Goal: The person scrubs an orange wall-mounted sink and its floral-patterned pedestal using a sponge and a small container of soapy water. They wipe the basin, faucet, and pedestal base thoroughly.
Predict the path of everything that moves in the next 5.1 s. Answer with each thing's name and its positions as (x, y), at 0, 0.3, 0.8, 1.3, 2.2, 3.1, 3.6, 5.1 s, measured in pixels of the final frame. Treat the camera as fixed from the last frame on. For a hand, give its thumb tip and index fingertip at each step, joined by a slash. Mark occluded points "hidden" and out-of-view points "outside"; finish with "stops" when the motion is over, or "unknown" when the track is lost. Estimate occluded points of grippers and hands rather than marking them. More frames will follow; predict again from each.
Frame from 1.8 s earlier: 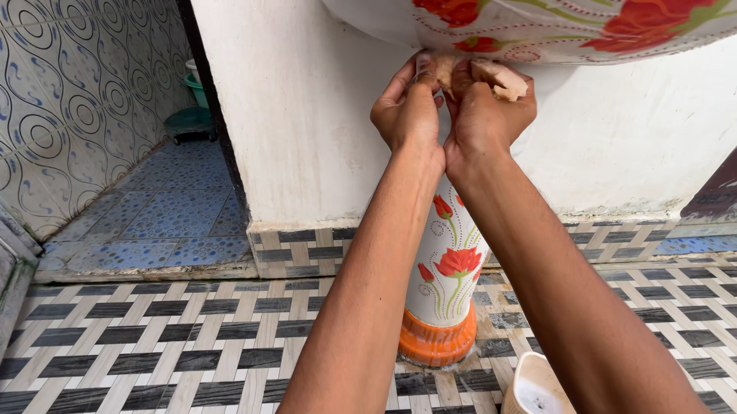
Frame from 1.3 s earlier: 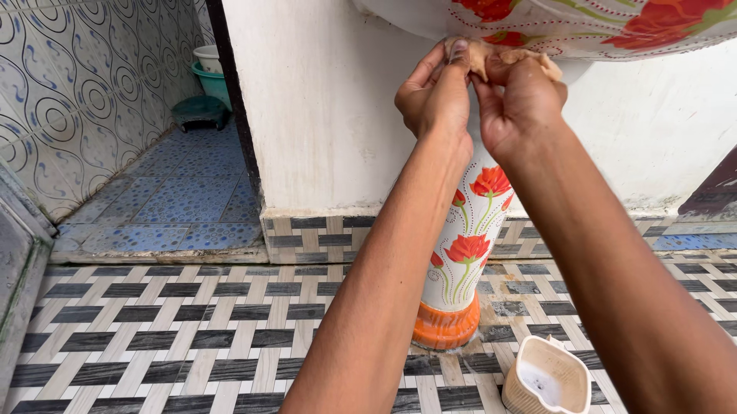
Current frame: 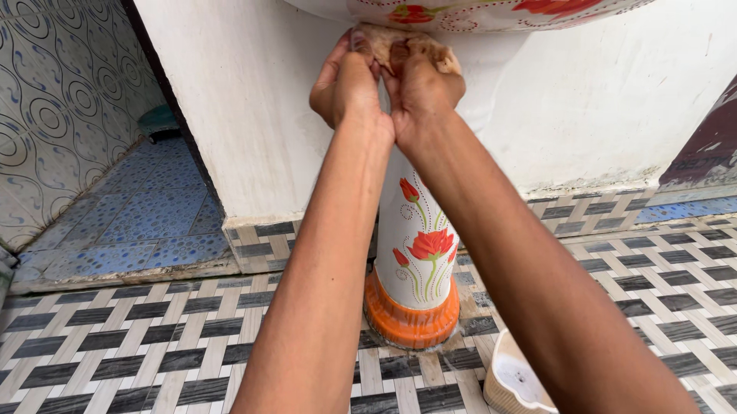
tan sponge: (405, 47) (412, 42) (598, 27) outside (403, 86) (344, 67) hidden hidden
left hand: (362, 38)/(359, 32) (366, 33)/(366, 31) (539, 42)/(534, 35) (555, 27)/(550, 22) (414, 120)/(402, 89) (382, 148)/(364, 107) (362, 194)/(354, 146) (386, 153)/(372, 126)
right hand: (406, 46)/(412, 43) (412, 57)/(418, 45) (586, 18)/(617, 17) outside (433, 92)/(419, 61) (372, 76)/(367, 66) (379, 185)/(374, 171) (387, 158)/(378, 142)

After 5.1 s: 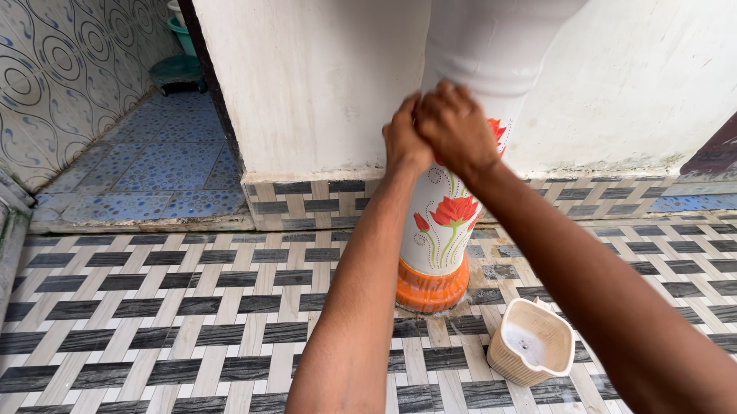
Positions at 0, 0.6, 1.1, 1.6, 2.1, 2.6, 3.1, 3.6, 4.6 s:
tan sponge: hidden hidden hidden (449, 2) (525, 119) (593, 23) (533, 102) (576, 18) (582, 15)
left hand: (430, 119)/(418, 89) (438, 66)/(430, 25) (410, 162)/(406, 148) (479, 42)/outside (508, 127)/(518, 111) (555, 88)/(583, 47) (538, 89)/(471, 24) (535, 79)/(450, 16) (529, 99)/(442, 24)
right hand: (435, 123)/(427, 106) (442, 66)/(438, 55) (420, 163)/(415, 156) (496, 41)/(486, 17) (530, 130)/(533, 119) (590, 33)/(611, 13) (536, 116)/(545, 96) (587, 25)/(604, 9) outside

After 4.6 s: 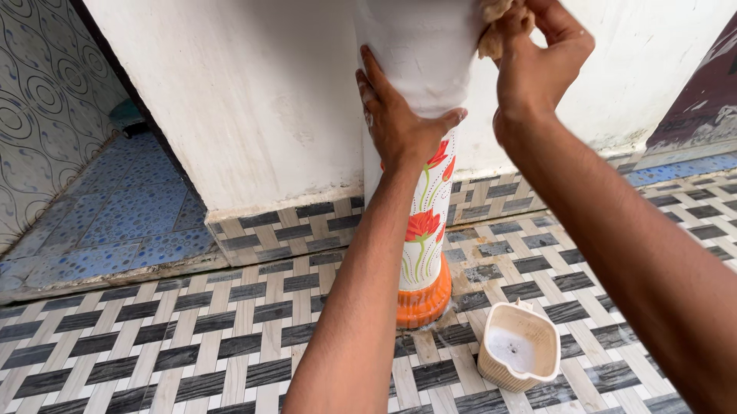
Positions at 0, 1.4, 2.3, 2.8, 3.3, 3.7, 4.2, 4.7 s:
tan sponge: (497, 25) hidden (503, 20) (510, 27) (430, 64) (382, 9) hidden hidden
left hand: (467, 112)/(363, 50) (478, 83)/(376, 57) (474, 84)/(368, 53) (470, 79)/(367, 56) (383, 86)/(369, 62) (350, 19)/(353, 5) (367, 126)/(372, 123) (435, 17)/(384, 2)
right hand: (510, 3)/(520, 3) (486, 31)/(488, 27) (497, 15)/(483, 26) (542, 0)/outside (404, 87)/(404, 53) (382, 57)/(367, 11) (390, 175)/(369, 139) (435, 71)/(441, 14)

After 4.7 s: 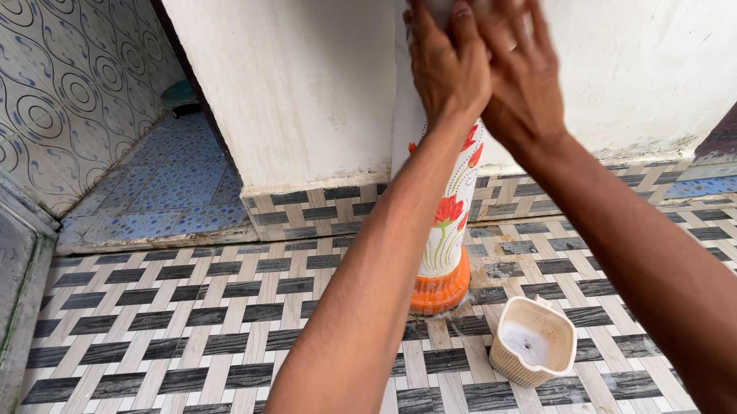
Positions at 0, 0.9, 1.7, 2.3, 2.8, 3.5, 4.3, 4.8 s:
left hand: (459, 13)/outside (401, 92)/(410, 106) (401, 187)/(396, 172) (394, 95)/(400, 95) (399, 143)/(396, 147) (389, 147)/(389, 146) (381, 34)/(395, 49) (371, 180)/(379, 191)
right hand: (456, 63)/(464, 10) (424, 116)/(406, 92) (427, 200)/(429, 196) (416, 126)/(413, 107) (413, 166)/(408, 152) (411, 176)/(400, 155) (390, 82)/(385, 54) (388, 218)/(381, 199)

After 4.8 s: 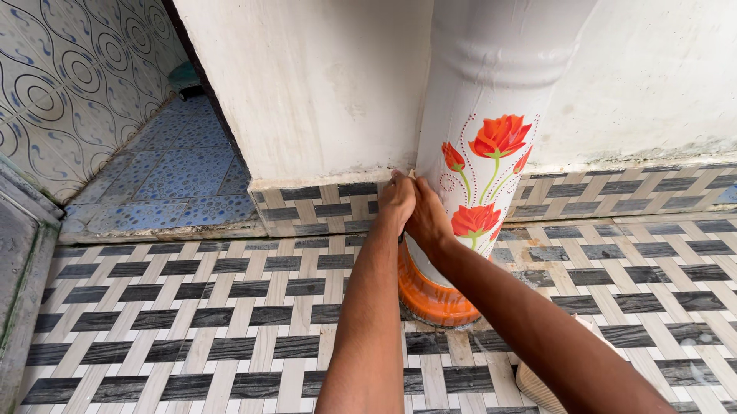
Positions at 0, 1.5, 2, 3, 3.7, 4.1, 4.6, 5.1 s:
tan sponge: hidden hidden (454, 150) (493, 126) (544, 66) (571, 82) (524, 150) (582, 36)
left hand: (394, 168)/(401, 181) outside/(521, 5) (456, 188)/(466, 170) (496, 141)/(500, 135) (549, 61)/(520, 44) (540, 80)/(445, 51) (528, 106)/(436, 82) (530, 111)/(437, 87)
right hand: (411, 213)/(404, 191) (552, 39)/(542, 19) (483, 211)/(466, 194) (516, 165)/(508, 160) (549, 85)/(570, 53) (566, 114)/(575, 93) (549, 145)/(539, 133) (610, 15)/(591, 48)

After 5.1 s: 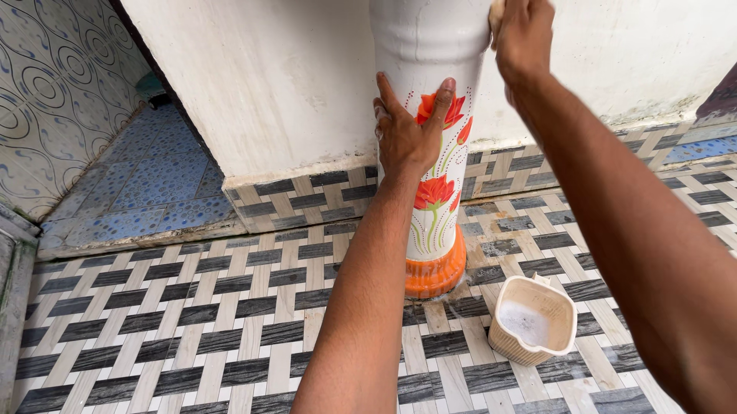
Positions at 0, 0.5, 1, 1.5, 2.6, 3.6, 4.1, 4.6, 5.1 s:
tan sponge: (496, 18) (474, 131) outside (453, 131) (371, 98) (366, 60) (370, 140) hidden hidden
left hand: (454, 88)/(377, 76) (448, 90)/(375, 73) (439, 92)/(371, 72) (418, 126)/(374, 79) (380, 157)/(377, 125) (377, 123)/(366, 91) (371, 170)/(356, 136) (405, 171)/(395, 154) (397, 49)/(374, 58)
right hand: outside/(505, 28) (482, 132)/(475, 148) outside/(485, 10) (439, 162)/(464, 116) (394, 142)/(381, 108) (403, 90)/(385, 58) (404, 174)/(385, 157) (404, 203)/(389, 184) (392, 111)/(394, 91)

